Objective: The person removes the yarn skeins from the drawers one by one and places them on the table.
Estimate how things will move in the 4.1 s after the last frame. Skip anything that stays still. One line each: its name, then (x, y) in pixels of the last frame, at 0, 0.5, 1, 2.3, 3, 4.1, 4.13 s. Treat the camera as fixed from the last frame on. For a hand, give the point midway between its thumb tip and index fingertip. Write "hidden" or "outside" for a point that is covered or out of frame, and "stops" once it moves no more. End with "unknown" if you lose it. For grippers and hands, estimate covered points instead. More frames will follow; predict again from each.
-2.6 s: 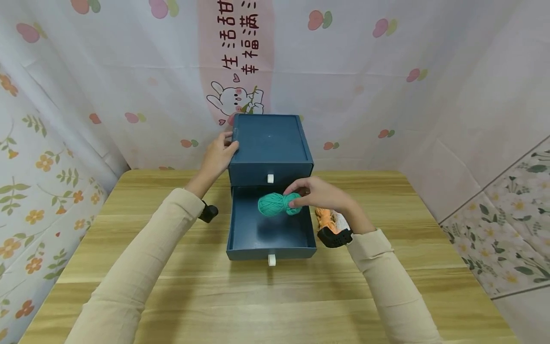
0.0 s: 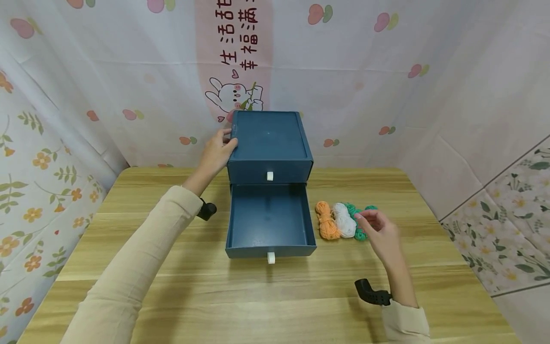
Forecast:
blue drawer with white handle: (271, 251) (271, 251) (271, 252) (270, 247) (269, 220) (268, 194) (268, 194)
right hand: (362, 217) (301, 265) (273, 269) (271, 261) (269, 233) (269, 201) (269, 201)

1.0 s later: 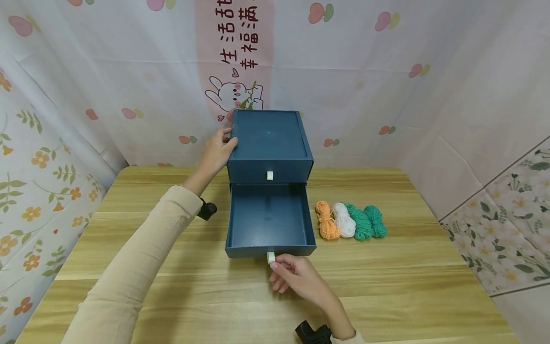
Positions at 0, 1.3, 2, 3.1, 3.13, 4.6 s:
blue drawer with white handle: (271, 251) (270, 246) (269, 220) (268, 194) stops
right hand: (273, 269) (271, 260) (269, 233) (269, 201) (269, 201) (268, 220)

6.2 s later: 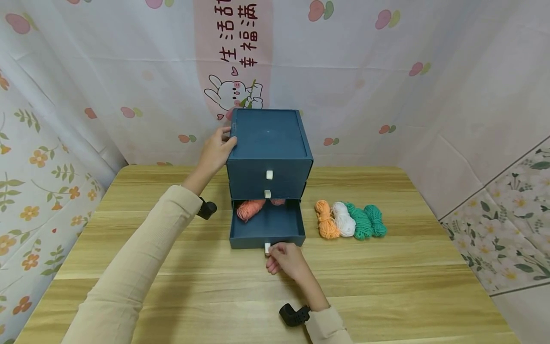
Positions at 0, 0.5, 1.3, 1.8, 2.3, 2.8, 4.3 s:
blue drawer with white handle: (267, 244) (268, 260) (268, 274) stops
coral yarn skein: (249, 209) (249, 209) (249, 209) (249, 209) (249, 209) (251, 231) (316, 210)
right hand: (270, 255) (269, 272) (270, 288) (278, 286) (263, 229) (256, 224) (330, 211)

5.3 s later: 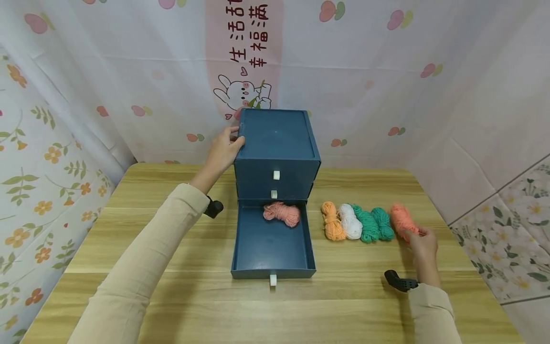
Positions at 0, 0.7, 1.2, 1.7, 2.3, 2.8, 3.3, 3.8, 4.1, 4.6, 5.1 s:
light pink yarn skein: (283, 213) (283, 213) (283, 213) (280, 212) (275, 216) (273, 220) (274, 223) (308, 215) (339, 213) (399, 207) (421, 214)
right hand: (413, 229) (413, 222) (362, 191) (287, 214) (282, 214) (281, 218) (281, 219) (317, 212) (348, 211) (409, 208) (436, 216)

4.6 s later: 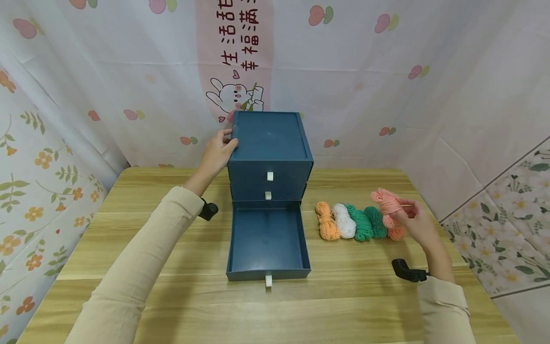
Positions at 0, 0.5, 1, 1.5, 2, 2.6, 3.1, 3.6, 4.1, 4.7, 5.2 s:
blue drawer with white handle: (268, 275) (268, 275) (268, 275) (268, 275) (268, 275) (268, 275) (268, 275) (267, 272) (266, 260) (265, 244) (266, 232)
light pink yarn skein: (389, 205) (411, 212) (408, 221) stops
right hand: (400, 206) (426, 214) (419, 224) (417, 225) (347, 252) (277, 295) (270, 293) (269, 288) (267, 275) (266, 258) (268, 245)

